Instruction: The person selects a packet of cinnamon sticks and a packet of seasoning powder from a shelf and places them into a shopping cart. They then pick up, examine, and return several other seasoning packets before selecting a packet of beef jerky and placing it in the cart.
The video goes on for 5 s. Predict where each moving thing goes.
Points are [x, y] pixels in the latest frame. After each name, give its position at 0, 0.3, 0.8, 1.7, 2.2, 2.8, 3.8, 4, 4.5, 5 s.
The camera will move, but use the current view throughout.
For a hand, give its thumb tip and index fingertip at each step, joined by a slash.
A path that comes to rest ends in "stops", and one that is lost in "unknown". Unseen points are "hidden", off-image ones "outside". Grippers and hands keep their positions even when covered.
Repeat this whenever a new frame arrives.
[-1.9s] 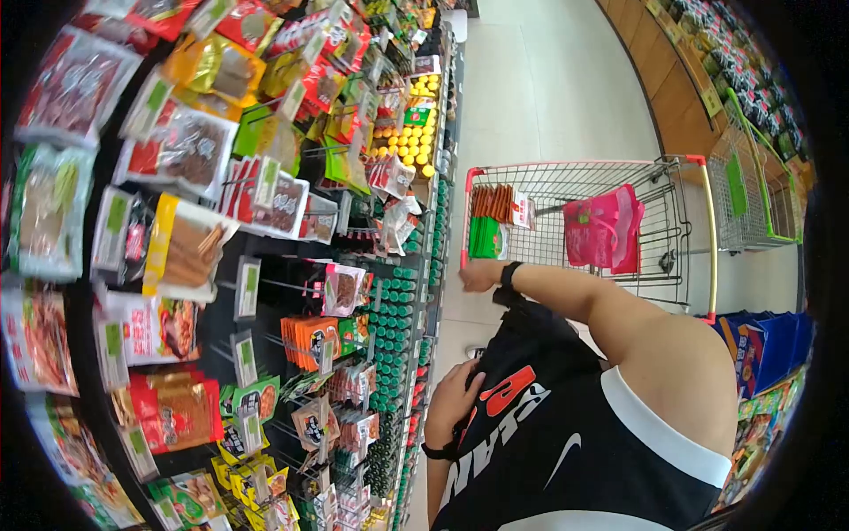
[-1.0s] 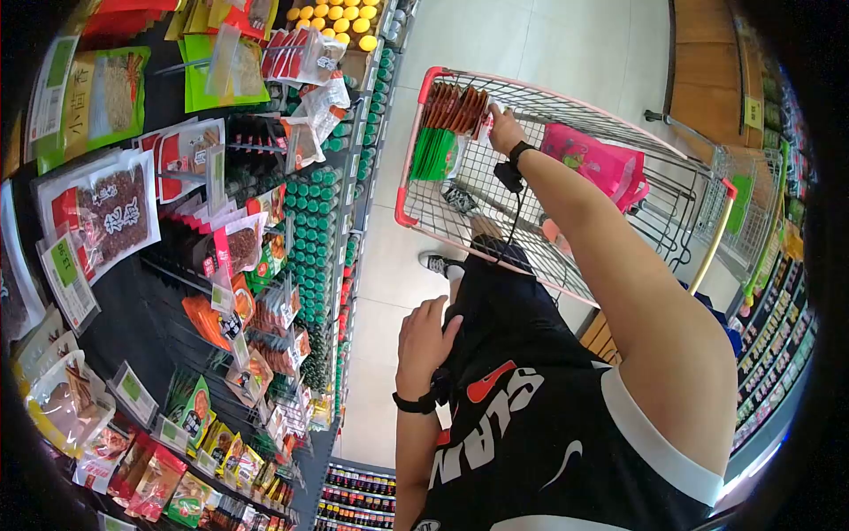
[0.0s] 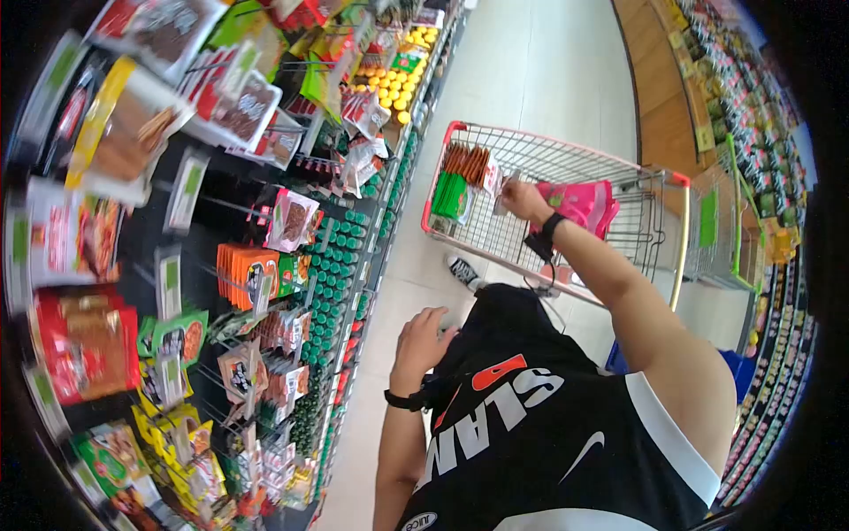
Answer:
white and red spicy seasoning powder packet: [505, 194] [420, 300] [338, 351] [285, 427] [262, 380] [204, 305] [106, 240] [86, 252] [97, 249] [81, 234]
left hand: [453, 326]/[444, 308] [404, 337]/[355, 316] [351, 382]/[347, 374] [350, 431]/[302, 431] [296, 398]/[273, 384] [232, 349]/[207, 329] unknown
right hand: [503, 198]/[505, 194] [461, 296]/[455, 298] [374, 334]/[367, 329] [335, 451]/[307, 431] [304, 392]/[276, 375] [245, 305]/[228, 298] [137, 220]/[138, 216] [113, 228]/[114, 222] [105, 228]/[102, 217] [143, 197]/[136, 183]

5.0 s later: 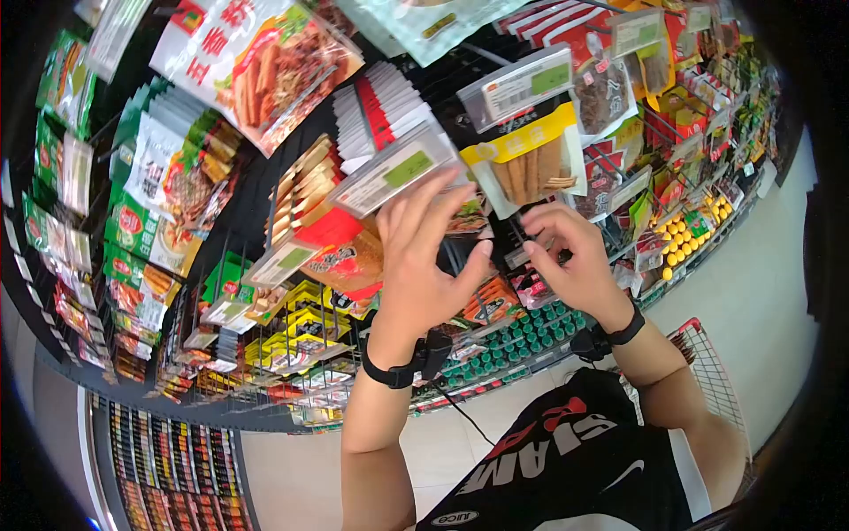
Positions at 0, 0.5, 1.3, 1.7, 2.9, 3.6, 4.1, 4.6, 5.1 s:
white and red spicy seasoning powder packet: [458, 212] [456, 198] [432, 201] stops
white and red spicy seasoning powder packet: [680, 375] [680, 375] [680, 375] [681, 377] [680, 385] [517, 406] [511, 433] [506, 452] [502, 467]
left hand: [476, 245]/[467, 186] [484, 205]/[452, 147] [592, 298]/[584, 261] [654, 381]/[662, 374] [614, 407]/[624, 394] [459, 432]/[455, 410] outside/[507, 528] outside [456, 501]/[457, 492]
right hand: [530, 244]/[534, 231] [608, 278]/[612, 279] [724, 297]/[717, 310] [676, 385]/[680, 382] [671, 387]/[674, 390] [547, 446]/[549, 440] [430, 461]/[440, 457] [528, 490]/[520, 479] [486, 456]/[467, 446]

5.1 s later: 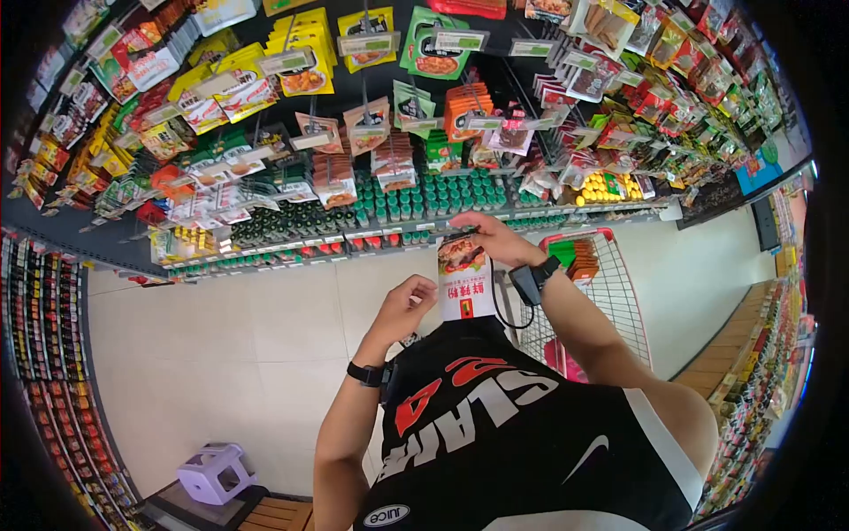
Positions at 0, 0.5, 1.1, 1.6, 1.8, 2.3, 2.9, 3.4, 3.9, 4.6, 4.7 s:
white and red spicy seasoning powder packet: [464, 276] [454, 292] [393, 233] [352, 137] [355, 123] [322, 120] [284, 138] [317, 117] [395, 171] [508, 104] [524, 93]
left hand: [436, 297]/[434, 287] [436, 314]/[447, 279] [374, 246]/[378, 239] [481, 247]/[453, 234] [471, 245]/[450, 243] [455, 231]/[434, 233] [418, 237]/[400, 231] [437, 249]/[408, 228] [389, 209]/[379, 199] [505, 149]/[494, 140] [520, 135]/[510, 126]
right hand: [471, 241]/[452, 223] [455, 250]/[443, 249] [440, 232]/[422, 201] [372, 144]/[370, 130] [370, 128]/[363, 119] [336, 115]/[325, 106] [293, 130]/[288, 128] [334, 114]/[327, 106] [401, 186]/[427, 133] [517, 142]/[511, 129] [529, 126]/[529, 110]

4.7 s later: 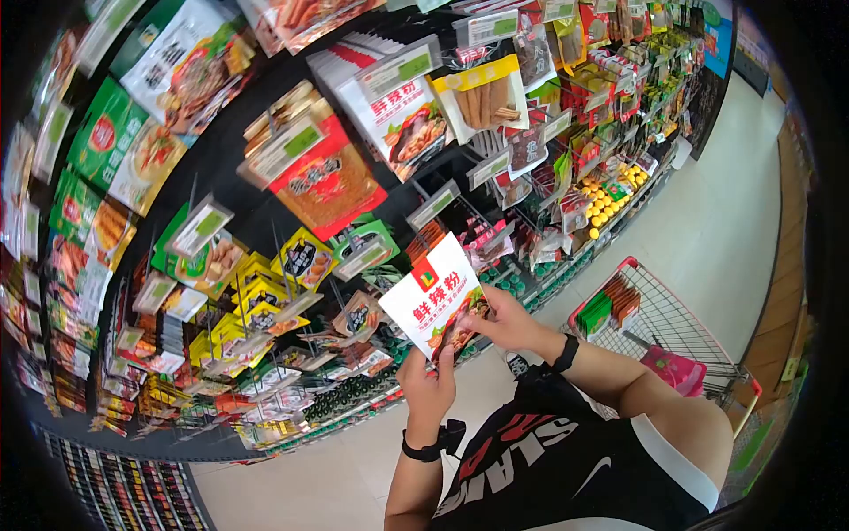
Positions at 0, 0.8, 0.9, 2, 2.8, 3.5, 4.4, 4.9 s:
white and red spicy seasoning powder packet: [436, 299] [475, 158] [470, 156] [417, 128] [431, 126] [410, 118] stops
clear hinged price tag holder (2.20): [399, 69] [397, 73] [402, 76] [390, 48] [403, 69] stops
left hand: [451, 346]/[440, 339] [419, 113]/[367, 88] [426, 111]/[364, 84] [454, 126]/[362, 61] [463, 157]/[433, 110] [458, 151]/[435, 116] [268, 426]/[312, 408] [382, 437]/[437, 429]
right hand: [463, 317]/[456, 298] [515, 165]/[500, 152] [511, 162]/[497, 149] [458, 131]/[446, 120] [461, 142]/[464, 111] [479, 227]/[481, 221] [426, 441]/[424, 420] [448, 474]/[444, 456]

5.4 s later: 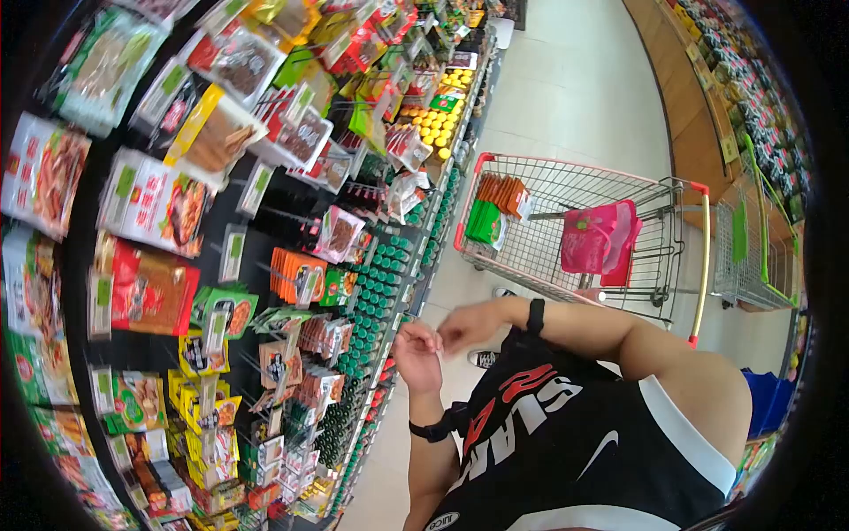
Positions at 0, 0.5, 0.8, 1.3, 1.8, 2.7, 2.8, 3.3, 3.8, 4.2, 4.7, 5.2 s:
brown and white five-spice powder packet: [523, 203] [523, 203] [522, 199] [516, 205] [529, 210] [357, 490] [348, 501] [316, 524] [268, 514] [247, 511] [224, 487] [216, 490]
left hand: [394, 333]/[421, 339] [469, 285]/[484, 300] [482, 287]/[494, 304] [476, 287]/[487, 298] [461, 347]/[462, 351] [377, 507]/[369, 502] [366, 518]/[359, 514] outside/[340, 528] [283, 527]/[285, 522] [264, 530]/outside [184, 524]/[164, 514] [167, 523]/[144, 514]
right hand: [448, 357]/[445, 349] [535, 214]/[533, 222] [517, 197]/[524, 206] [517, 194]/[527, 198] [537, 198]/[530, 204] [387, 504]/[378, 499] [381, 508]/[377, 504] [327, 528]/[331, 522] [273, 519]/[274, 515] [255, 520]/[254, 515] [242, 510]/[242, 501] [237, 513]/[240, 506]

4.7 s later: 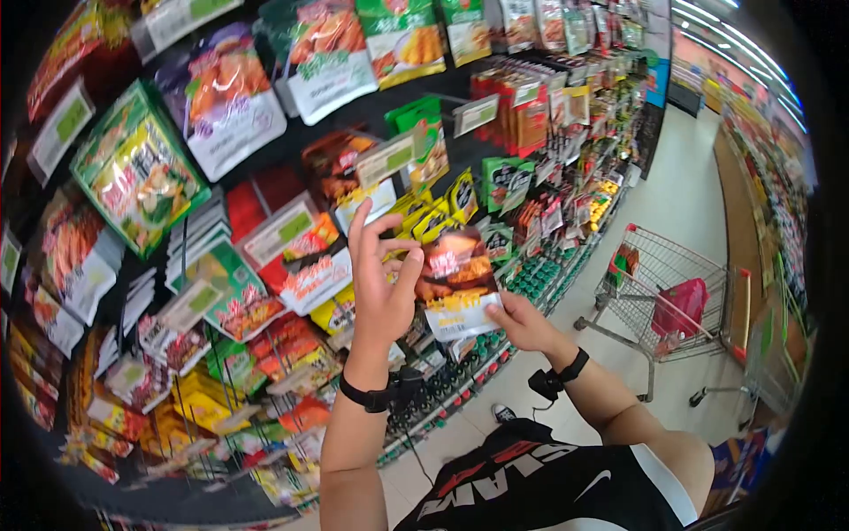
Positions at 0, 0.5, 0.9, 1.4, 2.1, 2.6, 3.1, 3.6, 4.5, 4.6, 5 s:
brown and white five-spice powder packet: [456, 284] [449, 277] [405, 223] [386, 209] [383, 209] [375, 199] [360, 189] [360, 189] [360, 189] [360, 189] hidden
clear hinged price tag holder (2.50): [389, 158] [391, 147] [385, 130] [380, 130] [373, 133] [388, 160] [388, 160] [388, 160] hidden hidden hidden
left hand: [415, 251]/[393, 213] [402, 217]/[378, 169] [408, 221]/[360, 148] [398, 225]/[364, 146] [403, 216]/[352, 151] [499, 324]/[496, 281] [487, 396]/[492, 377] [555, 414]/[564, 401] [682, 317]/[681, 315] [684, 308]/[684, 307] [663, 261]/[664, 262]
right hand: [487, 307]/[479, 305] [493, 299]/[486, 301] [446, 234]/[431, 242] [436, 214]/[423, 219] [439, 203]/[430, 207] [422, 209]/[409, 170] [458, 276]/[453, 262] [576, 352]/[577, 345] [674, 350]/[675, 342] [683, 344]/[684, 340] [694, 325]/[696, 325]

